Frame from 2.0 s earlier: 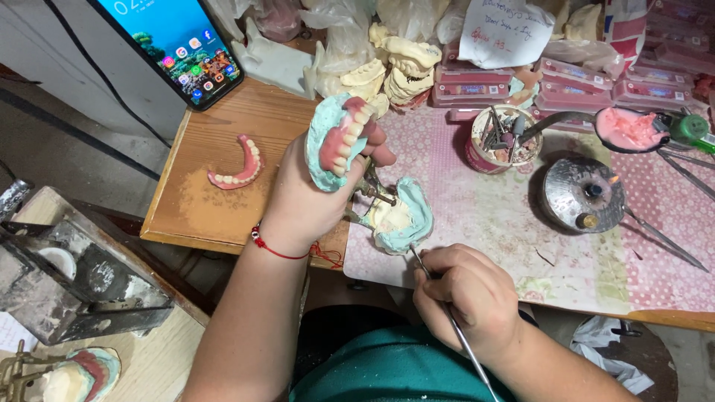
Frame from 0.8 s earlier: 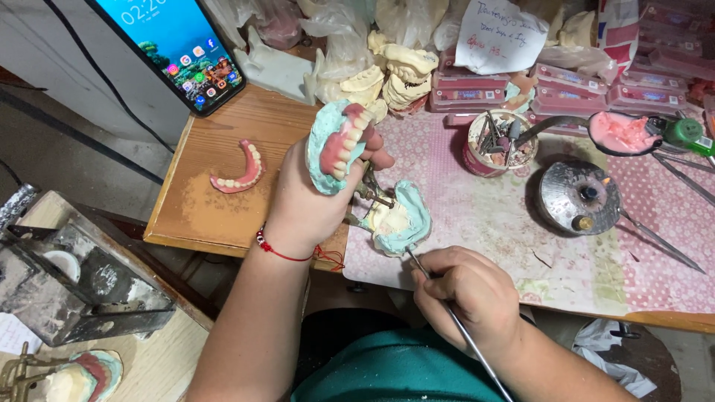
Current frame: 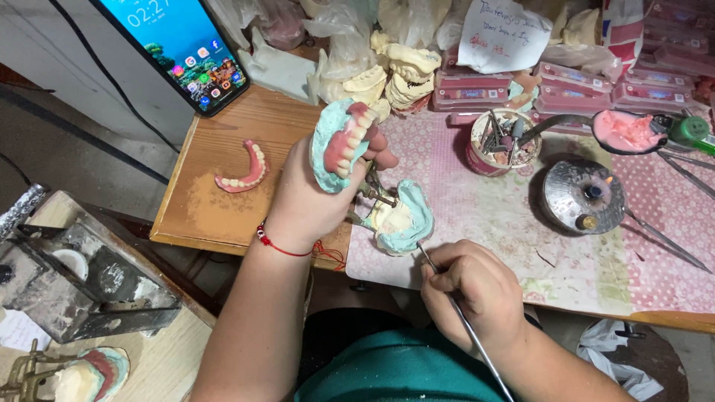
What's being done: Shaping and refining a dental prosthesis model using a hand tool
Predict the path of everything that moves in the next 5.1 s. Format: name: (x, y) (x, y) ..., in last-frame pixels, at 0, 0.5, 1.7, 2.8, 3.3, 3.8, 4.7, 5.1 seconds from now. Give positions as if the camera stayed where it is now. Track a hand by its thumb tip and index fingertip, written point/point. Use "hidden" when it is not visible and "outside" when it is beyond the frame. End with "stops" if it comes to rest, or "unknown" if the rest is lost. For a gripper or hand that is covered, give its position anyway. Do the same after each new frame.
dental articulator with denture casts: (372, 179) (371, 177) (373, 179) (369, 187) (367, 205) (367, 181) (371, 168) (370, 171)
long metal wax carving tool: (466, 323) (480, 321) (497, 319) (495, 320) (495, 317) (507, 312) (482, 324) (483, 321)
left hand: (355, 166)/(377, 145) (358, 163)/(378, 145) (357, 167)/(384, 152) (363, 169)/(375, 142) (368, 195)/(383, 171) (366, 158)/(386, 138) (392, 164)/(376, 125) (380, 169)/(369, 143)
right hand: (426, 268)/(444, 290) (436, 260)/(456, 288) (434, 262)/(458, 284) (432, 264)/(457, 290) (440, 266)/(465, 293) (435, 266)/(461, 279) (422, 273)/(442, 288) (426, 269)/(448, 287)

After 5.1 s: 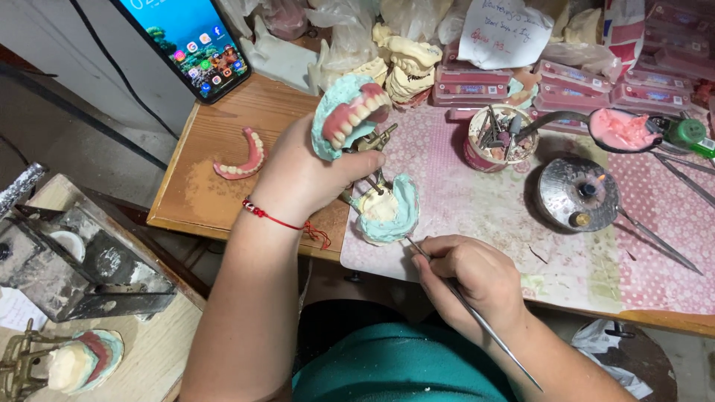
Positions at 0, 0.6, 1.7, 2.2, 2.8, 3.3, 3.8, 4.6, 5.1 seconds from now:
dental articulator with denture casts: (368, 162) (372, 165) (378, 174) (378, 177) stops
long metal wax carving tool: (474, 313) (487, 299) (472, 318) (476, 303) (486, 322) (500, 307) (499, 306) (499, 312) (496, 313)
left hand: (378, 160)/(368, 135) (383, 161)/(372, 143) (391, 146)/(373, 147) (393, 150)/(369, 151) (395, 150)/(366, 155) (394, 152)/(365, 155) (397, 155)/(364, 158) (385, 162)/(361, 159) (383, 164)/(361, 159)
right hand: (419, 260)/(441, 278) (428, 248)/(451, 270) (419, 275)/(438, 289) (430, 258)/(454, 281) (420, 274)/(448, 292) (431, 260)/(458, 284) stops

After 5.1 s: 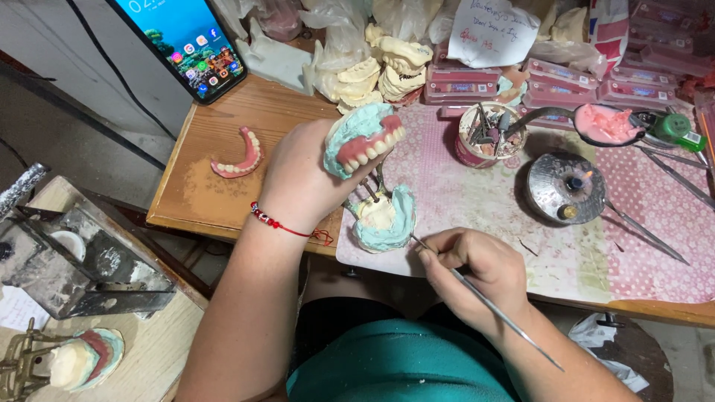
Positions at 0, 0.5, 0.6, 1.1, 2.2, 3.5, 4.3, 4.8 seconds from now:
long metal wax carving tool: (487, 303) (487, 307) (486, 305) (484, 304) (484, 290) (493, 279) (489, 277) (488, 276)
right hand: (423, 255)/(452, 278) (422, 256)/(450, 279) (423, 254)/(450, 278) (422, 254)/(449, 277) (422, 244)/(440, 257) (420, 236)/(437, 248) (419, 231)/(434, 241) (423, 231)/(438, 242)

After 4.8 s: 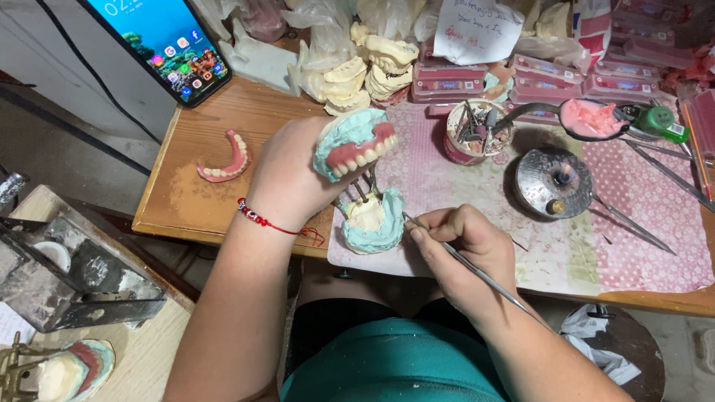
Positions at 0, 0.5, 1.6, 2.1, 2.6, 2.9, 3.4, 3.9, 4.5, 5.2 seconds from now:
long metal wax carving tool: (479, 274) (496, 261) (480, 255) (484, 248) (478, 250) (476, 250) (483, 241) (484, 242) (495, 244) (495, 242)
right hand: (414, 230)/(429, 240) (424, 215)/(445, 226) (415, 202)/(438, 218) (417, 201)/(437, 217) (415, 201)/(437, 218) (413, 203)/(434, 219) (416, 198)/(438, 212) (415, 198)/(436, 215) (422, 215)/(441, 232) (421, 223)/(438, 236)

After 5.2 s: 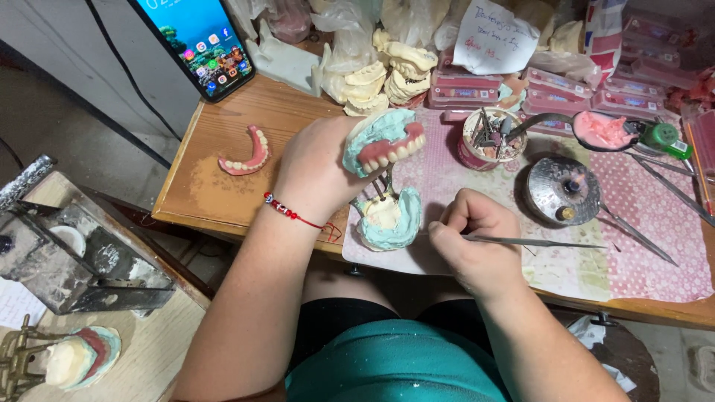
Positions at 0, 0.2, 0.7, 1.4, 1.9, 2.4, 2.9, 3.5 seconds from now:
dental articulator with denture casts: (384, 180) (385, 178) (384, 176) (373, 125) (363, 125) (356, 127) (362, 126) (367, 123)
long metal wax carving tool: (516, 240) (518, 239) (512, 241) (514, 203) (512, 204) (586, 195) (653, 188) (653, 208)
left hand: (384, 159)/(375, 155) (387, 155)/(377, 153) (393, 147)/(377, 147) (393, 100)/(382, 79) (386, 102)/(369, 96) (376, 102)/(381, 93) (380, 105)/(373, 103) (383, 101)/(382, 84)
right hand: (438, 222)/(455, 235) (441, 214)/(457, 224) (437, 227)/(449, 232) (448, 212)/(456, 213) (462, 204)/(469, 201) (571, 207)/(569, 178) (681, 214)/(680, 203) (397, 271)/(407, 222)

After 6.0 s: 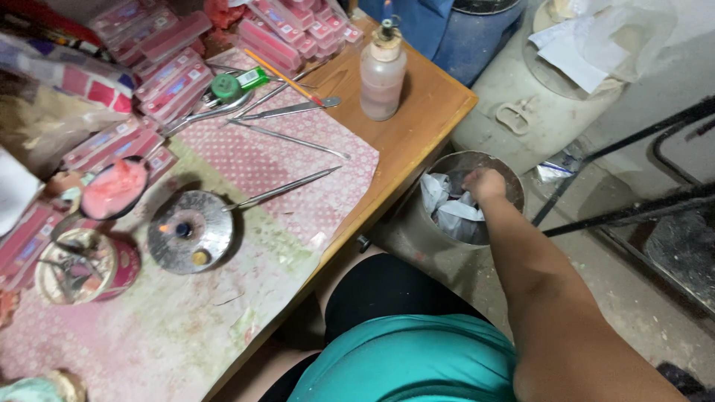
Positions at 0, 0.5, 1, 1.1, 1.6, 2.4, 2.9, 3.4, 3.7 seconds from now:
long metal wax carving tool: (289, 138) (289, 138) (289, 138) (289, 138) (283, 144) (303, 178) (126, 401) outside outside
right hand: (465, 181)/(466, 179) (424, 202)/(428, 195) (427, 245)/(432, 247) (407, 264)/(405, 259) (286, 162)/(290, 151) (285, 230)/(242, 160) outside outside outside

